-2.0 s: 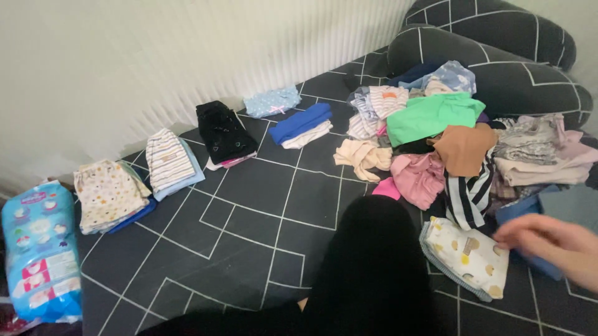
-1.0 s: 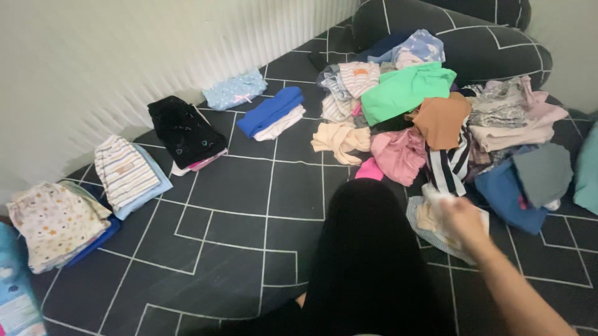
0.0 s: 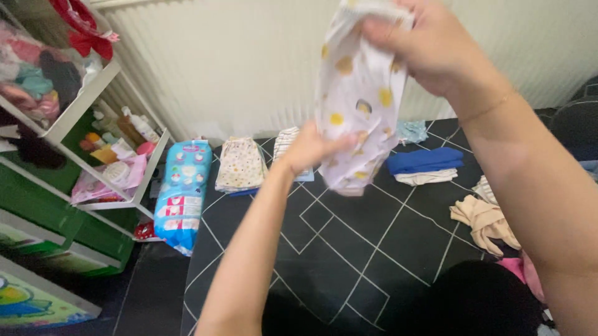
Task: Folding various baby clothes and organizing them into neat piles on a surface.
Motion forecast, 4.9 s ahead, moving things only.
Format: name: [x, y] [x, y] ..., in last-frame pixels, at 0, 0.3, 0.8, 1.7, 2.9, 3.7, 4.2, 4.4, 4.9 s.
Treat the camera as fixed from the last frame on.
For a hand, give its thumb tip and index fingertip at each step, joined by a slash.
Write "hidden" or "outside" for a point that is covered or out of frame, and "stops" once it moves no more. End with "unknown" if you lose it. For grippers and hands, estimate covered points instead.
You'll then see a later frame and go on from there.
white baby pants with yellow prints: [360, 98] [365, 126] [324, 222] [291, 148] [281, 148] stops
grey floral baby bloomers: outside outside outside outside outside outside [414, 201] [345, 236] [322, 161]
left hand: [354, 140]/[354, 128] [331, 196]/[338, 191] [331, 213]/[335, 211] [288, 131]/[281, 122] unknown
right hand: [369, 38]/[364, 35] [381, 50]/[373, 53] [335, 250]/[327, 224] [292, 158]/[289, 158] [585, 253]/outside outside [426, 201]/[422, 180] [374, 172]/[373, 159] [355, 142]/[356, 139]

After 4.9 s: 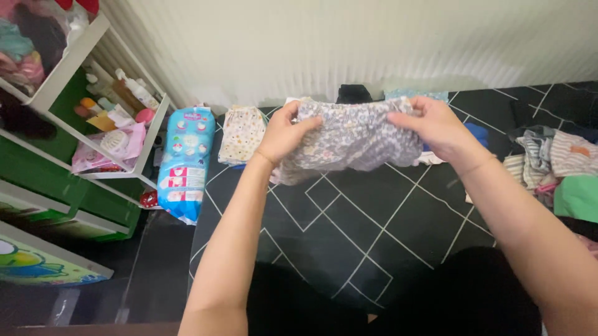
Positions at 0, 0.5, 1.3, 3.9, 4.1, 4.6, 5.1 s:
grey floral baby bloomers: [350, 138] [360, 141] [336, 159] [415, 94] stops
pink and white striped baby pants: [574, 154] [574, 154] [574, 154] [591, 144] outside [380, 176] [380, 176]
left hand: [320, 119]/[318, 114] [343, 122]/[356, 118] [320, 186]/[323, 176] [315, 200]/[312, 193] [357, 159]/[355, 150] [397, 113]/[394, 111] [354, 161]/[346, 156]
right hand: [390, 118]/[390, 113] [365, 121]/[371, 99] [364, 181]/[358, 168] [597, 125]/outside outside [415, 159]/[413, 147] [364, 144]/[381, 137]

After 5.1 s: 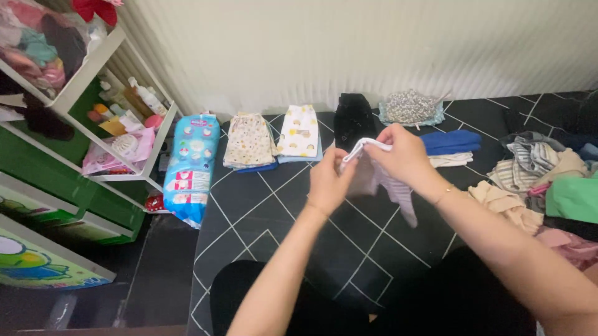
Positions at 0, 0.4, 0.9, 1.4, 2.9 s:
pink and white striped baby pants: [381, 177] [353, 164] [336, 144] [346, 202] [340, 182]
left hand: [358, 163]/[350, 158] [369, 166]/[353, 137] [341, 137]/[333, 104] [350, 244]/[352, 217] [323, 199]/[312, 187]
right hand: [367, 147]/[382, 141] [369, 158]/[358, 133] [343, 123]/[342, 109] [369, 240]/[362, 226] [346, 166]/[345, 158]

